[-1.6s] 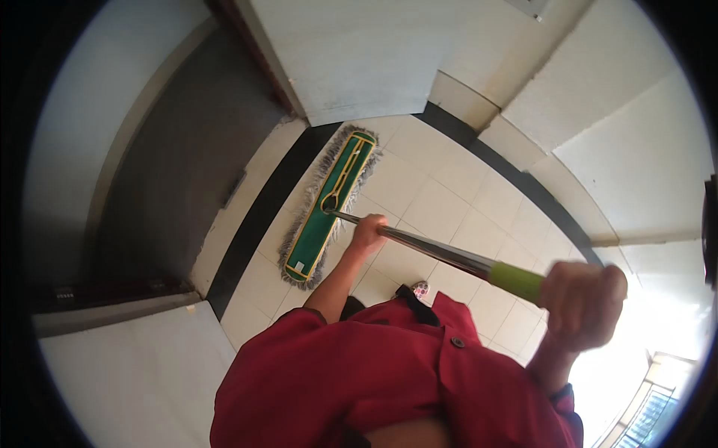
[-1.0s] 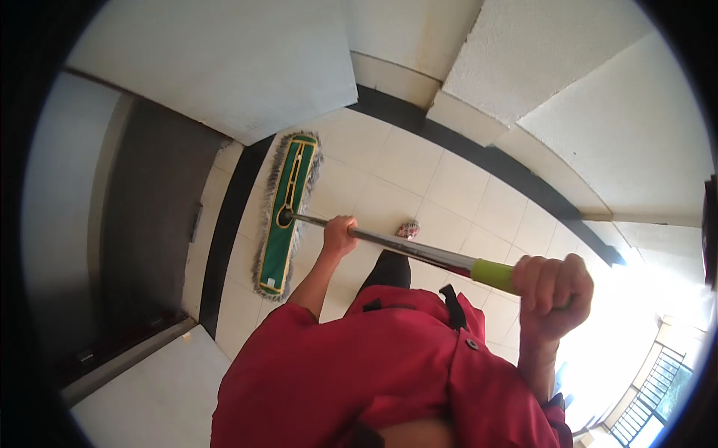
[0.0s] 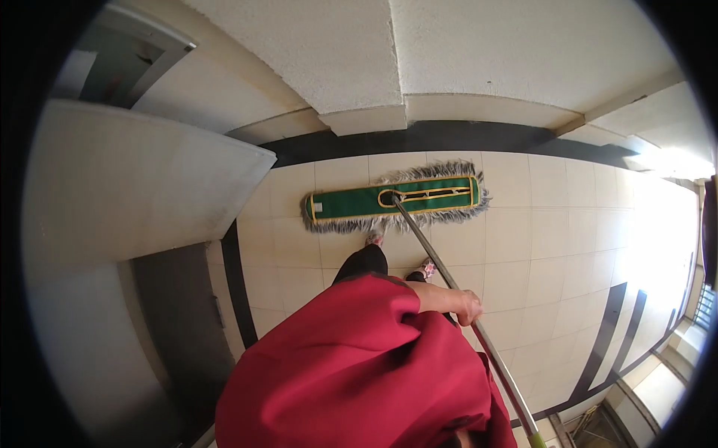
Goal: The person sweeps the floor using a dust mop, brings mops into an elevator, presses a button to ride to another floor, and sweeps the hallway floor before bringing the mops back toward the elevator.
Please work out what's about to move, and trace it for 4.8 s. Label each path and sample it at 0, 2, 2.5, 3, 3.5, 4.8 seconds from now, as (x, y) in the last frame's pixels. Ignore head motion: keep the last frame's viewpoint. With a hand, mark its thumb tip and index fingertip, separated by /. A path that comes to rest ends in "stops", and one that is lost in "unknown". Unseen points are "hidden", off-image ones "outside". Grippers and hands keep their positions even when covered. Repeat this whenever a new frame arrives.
dust mop with lime-green grip: hidden (297, 120) (314, 127) (320, 131) (301, 131) (349, 106)
gray door with metal handle: (135, 185) (110, 163) (110, 178) (152, 235) stops

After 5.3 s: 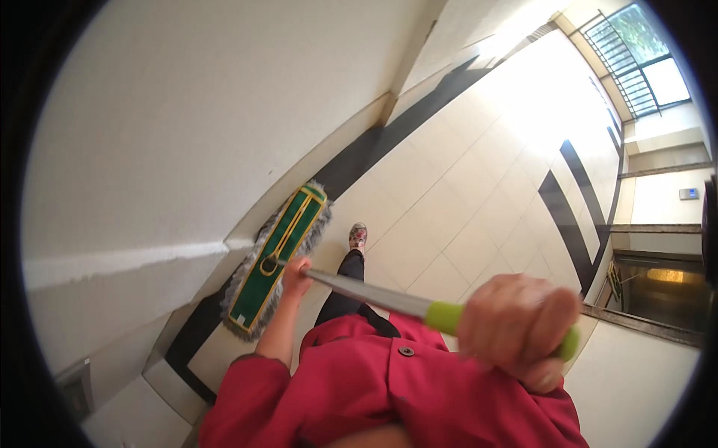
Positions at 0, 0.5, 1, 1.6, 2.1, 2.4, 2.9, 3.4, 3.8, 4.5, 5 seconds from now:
dust mop with lime-green grip: (271, 264) (369, 168) (509, 81) (561, 77) (580, 65) (574, 51) (569, 54) (544, 41) (524, 33) (571, 31) (571, 45)
left hand: (309, 265)/(306, 265) (353, 220)/(349, 220) (464, 134)/(462, 135) (523, 113)/(522, 113) (548, 87)/(548, 88) (554, 72)/(554, 73) (571, 76)/(570, 76) unknown
right hand: (518, 382)/(536, 347) (549, 114)/(554, 124) (596, 62)/(598, 67) (607, 57)/(608, 58) (618, 44)/(617, 46) (616, 35)/(616, 37) (625, 48)/(627, 52) unknown

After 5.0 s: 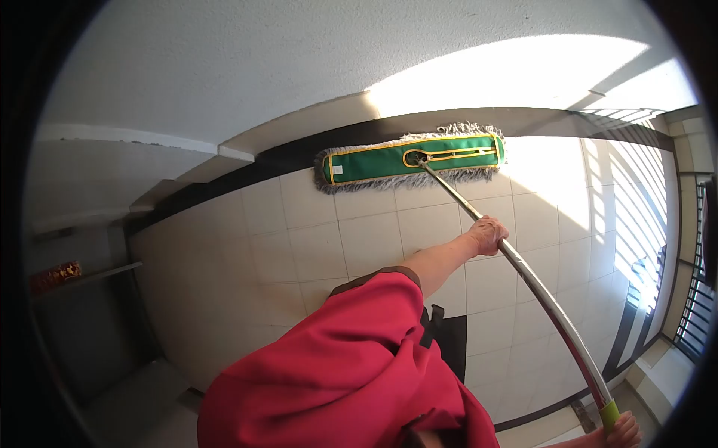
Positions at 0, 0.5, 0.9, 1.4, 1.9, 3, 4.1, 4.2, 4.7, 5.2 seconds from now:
dust mop with lime-green grip: (416, 159) (260, 277) (211, 355) (309, 416) outside outside outside outside outside outside
left hand: (494, 240)/(494, 240) (363, 290)/(364, 288) (257, 335)/(254, 339) (307, 380)/(305, 375) (357, 412)/(357, 406) outside outside outside outside outside

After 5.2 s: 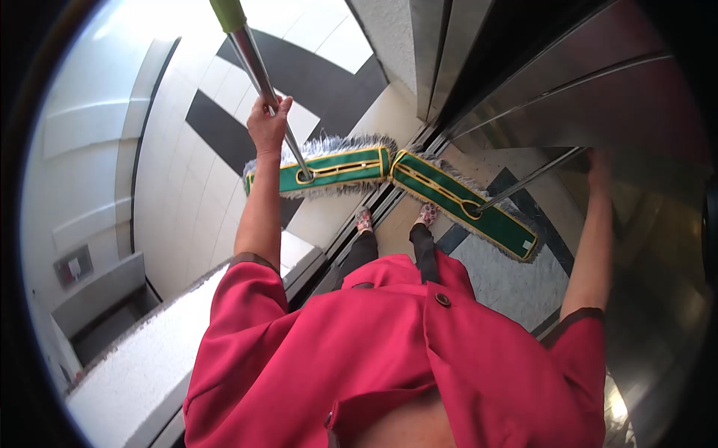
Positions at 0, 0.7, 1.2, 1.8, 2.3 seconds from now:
dust mop with lime-green grip: (306, 175) (284, 217) (279, 247) (287, 249) (288, 209)
left hand: (293, 97)/(285, 100) (276, 184)/(272, 190) (348, 254)/(348, 252) (261, 235)/(258, 232) (427, 254)/(430, 250)
right hand: (593, 141)/(595, 134) (595, 207)/(592, 215) (572, 240)/(569, 246) (582, 224)/(580, 231) (574, 251)/(574, 257)

